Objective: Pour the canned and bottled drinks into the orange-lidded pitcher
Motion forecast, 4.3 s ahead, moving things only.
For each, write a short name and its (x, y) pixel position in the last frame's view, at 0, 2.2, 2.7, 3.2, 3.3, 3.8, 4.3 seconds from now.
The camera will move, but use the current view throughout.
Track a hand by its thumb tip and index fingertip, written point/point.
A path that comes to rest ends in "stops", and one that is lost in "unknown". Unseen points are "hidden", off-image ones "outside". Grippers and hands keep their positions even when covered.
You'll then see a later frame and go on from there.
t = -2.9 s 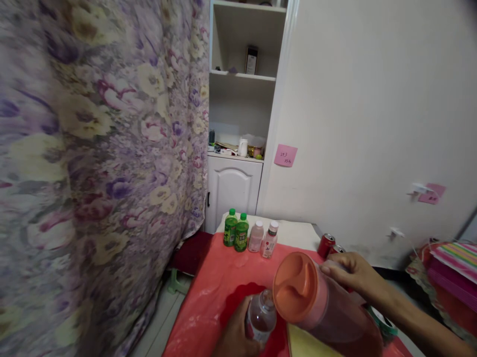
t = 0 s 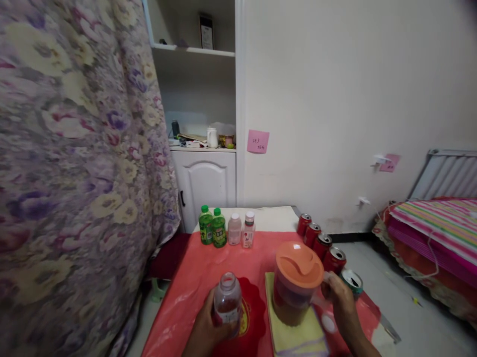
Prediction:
clear plastic bottle with white label: (227, 304) (234, 324) (235, 324) (235, 326) (235, 326) (234, 324) (232, 323)
translucent white bottle cap: (328, 322) (247, 292) (240, 299) (236, 301) (237, 300) (234, 300) (232, 297)
left hand: (233, 321)/(227, 288) outside/(241, 301) outside/(240, 306) outside/(241, 308) outside/(240, 307) outside/(237, 317) outside/(238, 307)
right hand: (326, 276)/(324, 290) (248, 313)/(233, 289) (243, 314)/(232, 306) (241, 313)/(231, 316) (241, 310)/(232, 312) (240, 308)/(225, 318) (229, 321)/(231, 300)

